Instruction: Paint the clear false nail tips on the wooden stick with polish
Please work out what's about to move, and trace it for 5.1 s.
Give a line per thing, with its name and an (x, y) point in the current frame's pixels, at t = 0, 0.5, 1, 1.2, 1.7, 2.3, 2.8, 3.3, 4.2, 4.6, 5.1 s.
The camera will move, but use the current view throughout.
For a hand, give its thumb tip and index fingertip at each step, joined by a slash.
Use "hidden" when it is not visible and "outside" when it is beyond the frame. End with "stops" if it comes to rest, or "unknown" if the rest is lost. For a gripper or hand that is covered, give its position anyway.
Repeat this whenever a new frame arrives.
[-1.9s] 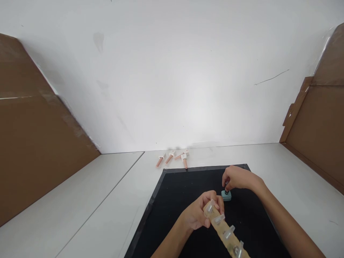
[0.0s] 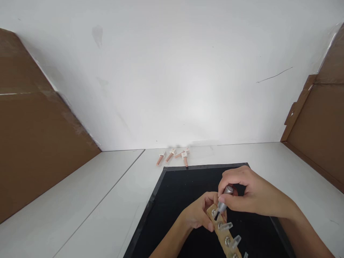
wooden stick with clear false nail tips: (225, 237) (224, 239) (222, 241) (223, 239) (221, 243) (222, 241) (222, 239) (221, 238) (221, 236) (220, 234) (221, 232)
silver nail polish brush cap: (224, 201) (226, 199) (230, 191) (226, 197) (231, 189) (226, 195) (223, 200) (225, 192) (224, 195) (223, 197) (222, 196)
left hand: (206, 235)/(217, 213) (207, 236)/(216, 215) (202, 249)/(211, 213) (206, 238)/(215, 214) (203, 247)/(210, 216) (206, 237)/(214, 213) (206, 235)/(214, 215) (204, 233)/(211, 212) (204, 232)/(212, 212) (204, 227)/(211, 209) (205, 225)/(213, 209)
right hand: (219, 197)/(223, 209) (221, 194)/(226, 206) (224, 186)/(231, 199) (221, 192)/(225, 204) (224, 184)/(231, 197) (221, 191)/(224, 202) (220, 195)/(222, 206) (223, 190)/(223, 200) (221, 191)/(222, 202) stops

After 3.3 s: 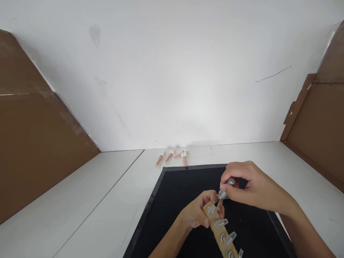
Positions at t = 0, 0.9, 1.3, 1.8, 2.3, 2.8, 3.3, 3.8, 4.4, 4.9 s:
silver nail polish brush cap: (226, 189) (225, 192) (223, 194) (222, 193) (221, 194) (224, 188) (224, 191) (222, 190) (222, 200) (225, 195)
left hand: (205, 230)/(212, 210) (205, 229)/(212, 209) (205, 224)/(211, 207) (206, 222)/(214, 206) (206, 220)/(217, 205) (203, 220)/(211, 205) (200, 222)/(209, 207) (200, 229)/(210, 209) (203, 228)/(214, 209) (201, 231)/(212, 211)
right hand: (223, 187)/(224, 197) (221, 188)/(223, 199) (221, 189)/(223, 200) (220, 190)/(221, 201) (219, 191)/(219, 200) (221, 186)/(219, 196) (221, 188)/(220, 197) (220, 188)/(219, 198) (219, 195)/(220, 207) (222, 190)/(224, 202)

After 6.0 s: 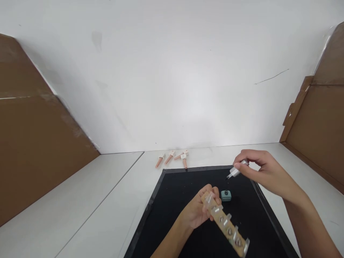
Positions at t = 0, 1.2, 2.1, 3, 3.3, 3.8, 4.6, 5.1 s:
wooden stick with clear false nail tips: (224, 223) (212, 182) (211, 183) (209, 183) (209, 184) (221, 204) (220, 203) (219, 206)
silver nail polish brush cap: (238, 168) (225, 156) (231, 182) (232, 178) (232, 178) (234, 173) (231, 183) (230, 186)
left hand: (206, 209)/(211, 198) (206, 182)/(201, 174) (204, 181)/(201, 173) (203, 180)/(200, 173) (202, 181)/(199, 173) (213, 203)/(211, 189) (214, 212)/(211, 194) (213, 218)/(210, 197)
right hand: (234, 164)/(235, 173) (226, 150)/(227, 158) (231, 184)/(229, 188) (232, 181)/(232, 185) (232, 181)/(233, 186) (231, 167)/(231, 175) (226, 180)/(231, 189) (224, 184)/(232, 193)

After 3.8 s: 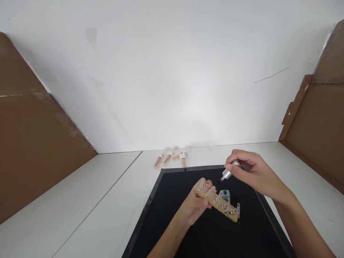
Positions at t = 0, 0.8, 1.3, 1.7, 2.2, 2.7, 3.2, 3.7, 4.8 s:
silver nail polish brush cap: (230, 171) (226, 181) (225, 184) (224, 187) (222, 190) (221, 188) (216, 188) (217, 187) (225, 180)
left hand: (208, 203)/(207, 188) (209, 212)/(207, 193) (208, 218)/(206, 196) (207, 220)/(206, 198) (208, 216)/(206, 197) (205, 211)/(204, 194) (204, 206)/(205, 191) (204, 204)/(205, 188) (204, 215)/(204, 195)
right hand: (226, 164)/(227, 173) (221, 178)/(226, 187) (220, 182)/(227, 191) (220, 184)/(226, 195) (217, 187)/(223, 198) (216, 184)/(218, 193) (214, 186)/(212, 193) (214, 186)/(213, 193) (221, 179)/(224, 188)

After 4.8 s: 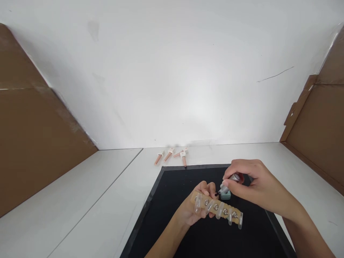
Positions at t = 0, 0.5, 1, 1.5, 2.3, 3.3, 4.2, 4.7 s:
wooden stick with clear false nail tips: (217, 208) (217, 208) (214, 215) (217, 213) (216, 213) (213, 215) (210, 217) (211, 221)
silver nail polish brush cap: (228, 183) (226, 189) (228, 190) (224, 202) (224, 200) (226, 193) (228, 193) (228, 189)
left hand: (205, 219)/(205, 197) (206, 222)/(205, 198) (202, 229)/(206, 203) (206, 229)/(208, 203) (203, 230)/(207, 203) (200, 231)/(205, 203) (197, 225)/(199, 201) (198, 221)/(200, 201)
right hand: (224, 182)/(227, 192) (221, 186)/(223, 195) (227, 188)/(224, 189) (224, 205)/(217, 205) (225, 203)/(217, 205) (227, 197)/(221, 197) (232, 194)/(222, 200) (231, 192)/(221, 196)

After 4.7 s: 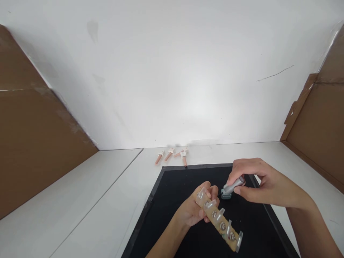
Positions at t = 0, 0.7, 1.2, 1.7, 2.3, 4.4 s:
silver nail polish brush cap: (233, 186) (227, 196) (228, 192) (230, 189) (233, 186) (231, 195)
left hand: (203, 218)/(204, 199) (209, 215)/(210, 197) (208, 221)/(212, 197) (205, 212)/(210, 198) (201, 210)/(211, 196) unknown
right hand: (236, 189)/(227, 193) (231, 197)/(222, 200) (229, 196)/(223, 198) (232, 189)/(226, 193) (236, 189)/(228, 195) (234, 197)/(226, 206)

